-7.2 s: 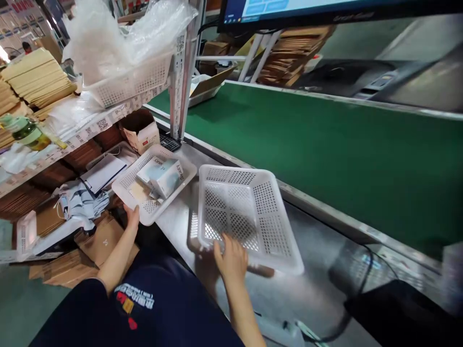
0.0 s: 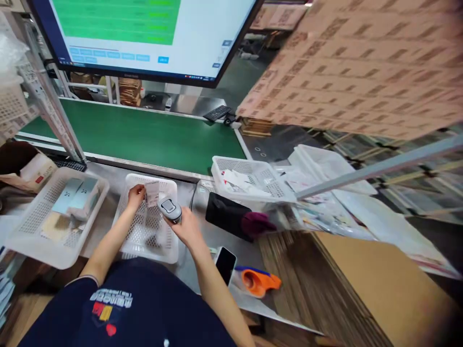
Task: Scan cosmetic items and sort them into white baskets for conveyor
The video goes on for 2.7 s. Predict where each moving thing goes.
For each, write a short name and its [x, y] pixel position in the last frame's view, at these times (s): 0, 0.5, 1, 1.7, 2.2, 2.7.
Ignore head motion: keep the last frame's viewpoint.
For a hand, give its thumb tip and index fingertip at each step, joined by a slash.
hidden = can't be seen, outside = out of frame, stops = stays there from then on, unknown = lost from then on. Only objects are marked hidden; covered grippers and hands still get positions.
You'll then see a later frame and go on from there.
gray handheld barcode scanner: [170, 209] [163, 232] [171, 239] [195, 197] [193, 244] hidden
small pale cosmetic box: [152, 194] [143, 206] [147, 219] stops
light blue cosmetic box: [85, 197] [85, 197] [92, 193] [143, 186] [146, 197] [146, 197]
light blue cosmetic box: [68, 196] [68, 196] [68, 196] [68, 196] [68, 196] [98, 182]
left hand: [147, 187]/[146, 189] [132, 196]/[130, 187] [90, 203]/[85, 186] [137, 206]/[142, 204] [117, 200]/[117, 191] [91, 203]/[96, 195]
right hand: [166, 217]/[172, 213] [163, 242]/[165, 237] [167, 244]/[171, 241] [185, 209]/[186, 203] [180, 251]/[181, 245] unknown

